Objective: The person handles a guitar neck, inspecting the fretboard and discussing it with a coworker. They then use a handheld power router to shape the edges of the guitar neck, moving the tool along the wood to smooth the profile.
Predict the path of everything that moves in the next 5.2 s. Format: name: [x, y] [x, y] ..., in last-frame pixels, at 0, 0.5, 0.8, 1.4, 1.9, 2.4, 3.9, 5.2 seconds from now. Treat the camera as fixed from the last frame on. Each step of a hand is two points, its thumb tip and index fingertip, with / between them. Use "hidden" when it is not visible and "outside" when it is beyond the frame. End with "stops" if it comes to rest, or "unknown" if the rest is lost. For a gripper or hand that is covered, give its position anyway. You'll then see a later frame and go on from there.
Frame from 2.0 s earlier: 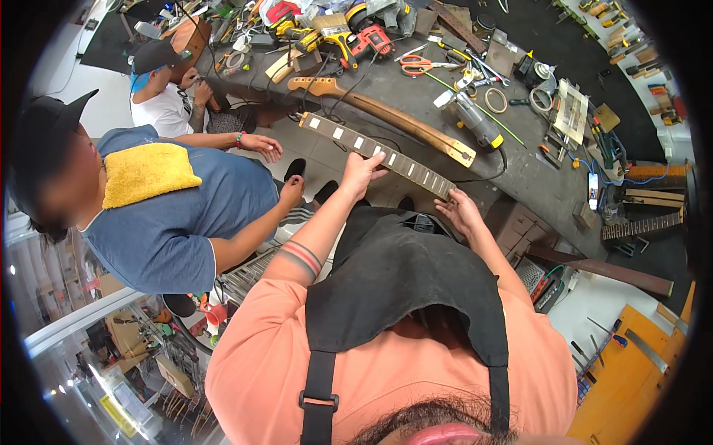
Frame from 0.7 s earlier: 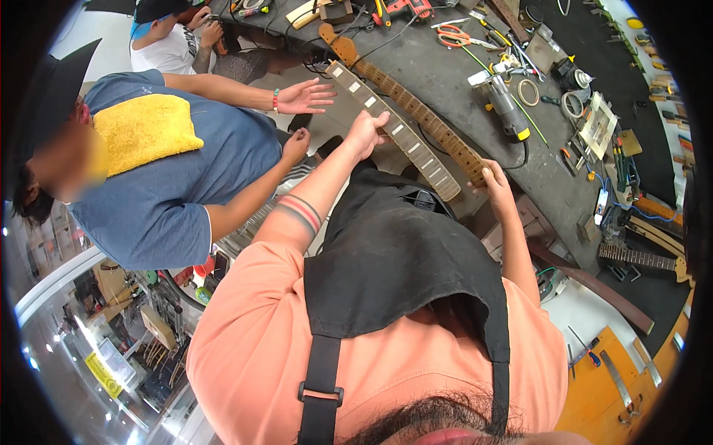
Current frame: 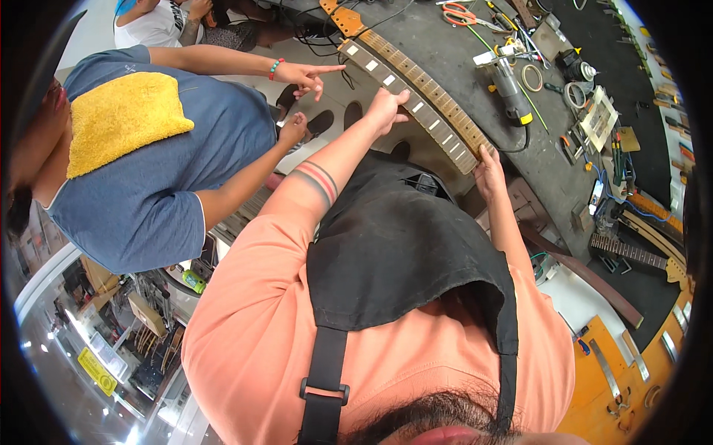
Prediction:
dark guitar neck with white block inlays: [414, 103] [415, 96] [418, 95] [426, 101] [431, 104] [434, 105] [426, 95] [377, 87]
left hand: [408, 91]/[406, 88] [412, 87]/[415, 86] [414, 86]/[415, 86] [415, 87]/[418, 85] [414, 88]/[417, 88] [414, 87]/[418, 89] [421, 86]/[421, 83] [375, 97]/[371, 76]
right hand: [483, 145]/[482, 138] [482, 144]/[487, 135] [485, 145]/[488, 135] [497, 147]/[488, 135] [498, 147]/[488, 135] [499, 146]/[490, 134] [494, 139]/[492, 133] [413, 71]/[397, 19]

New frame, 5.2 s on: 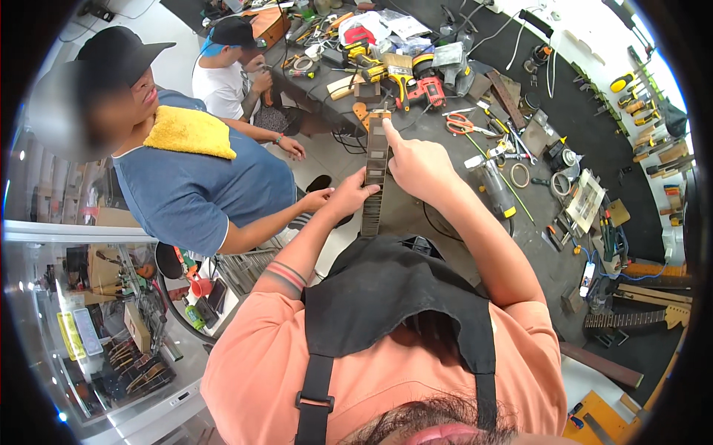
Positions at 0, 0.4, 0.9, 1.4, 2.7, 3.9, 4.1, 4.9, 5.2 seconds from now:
dark guitar neck with white block inlays: [375, 172] [317, 158] [281, 140] [260, 81] stops
maple guitar neck with orange headstock: [363, 115] [363, 115] [363, 115] [363, 115] [455, 138] [436, 153] stops
gray and yellow handheld trim router: [497, 189] [497, 189] [497, 189] [497, 189] [491, 188] [508, 189] [523, 200] [494, 170] [414, 170]
left hand: [379, 186]/[378, 170] [325, 160]/[313, 156] [289, 135]/[275, 137] [379, 166]/[388, 158] [388, 145]/[401, 133] [381, 210]/[373, 204] [415, 195]/[408, 188] [507, 190]/[493, 166] [430, 160]/[437, 147]
right hand: [399, 160]/[392, 122] [449, 239]/[444, 226] [470, 296]/[470, 293] [465, 268]/[465, 262] [484, 204]/[500, 193] [500, 202]/[516, 192] [513, 213]/[530, 204] [485, 195]/[508, 181] [454, 180]/[446, 179]

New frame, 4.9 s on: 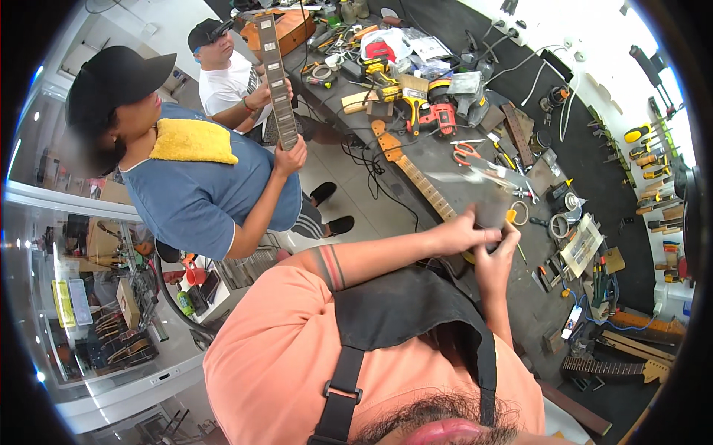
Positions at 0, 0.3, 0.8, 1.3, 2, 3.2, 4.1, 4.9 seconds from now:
gray and yellow handheld trim router: [490, 211] [410, 203] [388, 239] [414, 248] [433, 245] [442, 245] [449, 245] [447, 230]
left hand: [499, 234]/[490, 206] [425, 198]/[436, 182] [399, 240]/[409, 213] [425, 230]/[437, 231] [422, 215]/[446, 234] [427, 224]/[450, 232] [440, 226]/[461, 234] [449, 219]/[450, 213]
right hand: [477, 235]/[503, 224] [447, 219]/[439, 215] [422, 240]/[414, 243] [447, 234]/[432, 254] [462, 233]/[458, 247] [468, 223]/[472, 248] [496, 204]/[457, 200] [475, 198]/[473, 204]

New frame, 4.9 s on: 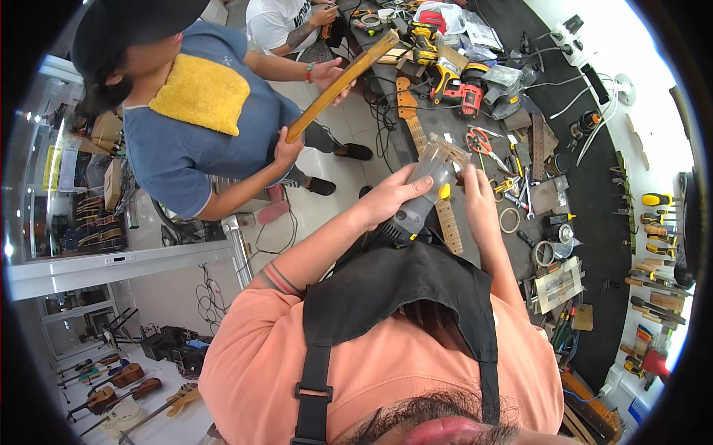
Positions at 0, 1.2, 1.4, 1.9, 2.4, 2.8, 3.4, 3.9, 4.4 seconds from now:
gray and yellow handheld trim router: [424, 191] [408, 198] [408, 198] [412, 198] [416, 194] [419, 198] [415, 197] [413, 200] [411, 202]
left hand: [428, 176]/[434, 177] [414, 193]/[415, 177] [413, 193]/[412, 177] [418, 194]/[420, 177] [407, 179]/[427, 173] [408, 179]/[435, 186] [402, 184]/[431, 177] [393, 172]/[427, 199] [386, 174]/[420, 202]
right hand: [465, 172]/[461, 180] [436, 206]/[438, 194] [431, 211]/[437, 195] [443, 210]/[437, 201] [446, 202]/[435, 204] [460, 195]/[451, 226] [455, 204]/[442, 224] [450, 202]/[441, 219] [453, 197]/[436, 224]

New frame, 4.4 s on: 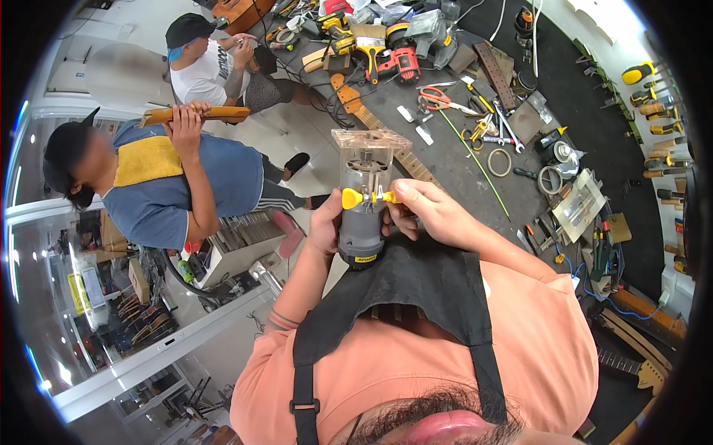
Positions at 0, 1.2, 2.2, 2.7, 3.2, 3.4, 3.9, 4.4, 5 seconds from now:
gray and yellow handheld trim router: [364, 204] [343, 215] [317, 165] [303, 148] [301, 140] [293, 136] [301, 134] [284, 132] [282, 136]
left hand: [331, 188]/[382, 195] [312, 202]/[360, 201] [324, 173]/[322, 154] [309, 173]/[296, 144] [298, 167]/[288, 135] [296, 163]/[292, 135] [296, 160]/[290, 133] [289, 151]/[290, 135] [283, 155]/[275, 136]
right hand: [397, 182]/[395, 215] [372, 206]/[379, 214] [335, 178]/[343, 171] [322, 167]/[328, 163] [322, 162]/[331, 163] [309, 167]/[321, 161] [317, 154]/[326, 154] [299, 152]/[306, 144] [305, 141]/[306, 147]

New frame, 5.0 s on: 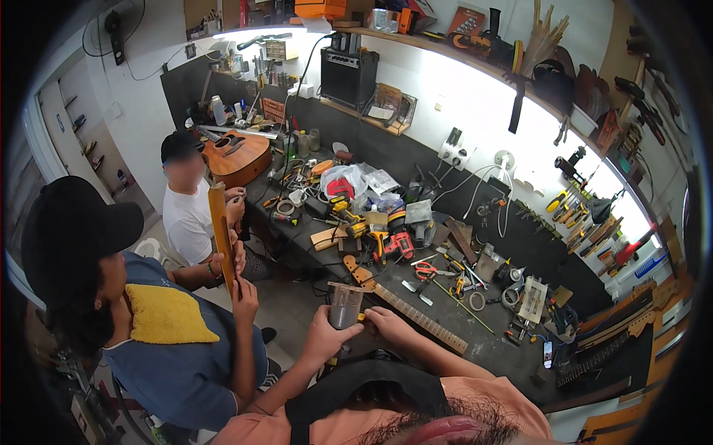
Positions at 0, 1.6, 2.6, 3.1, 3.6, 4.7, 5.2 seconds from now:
maple guitar neck with orange headstock: [407, 309] [407, 309] [407, 309] [407, 309] [407, 309] [447, 343] [443, 336]
gray and yellow handheld trim router: [344, 311] [403, 341] [340, 340] [344, 322] [345, 345] [389, 386] [408, 367]
left hand: [360, 327]/[336, 312] [391, 352]/[407, 339] [340, 339]/[342, 332] [344, 324]/[340, 312] [356, 350]/[345, 334] [398, 387]/[385, 374] [415, 366]/[404, 354]
right hand: [366, 315]/[364, 321] [397, 321]/[381, 336] [418, 417]/[422, 412] [409, 416]/[412, 410] [448, 373]/[450, 363] [453, 343]/[453, 324] [446, 348]/[449, 334]

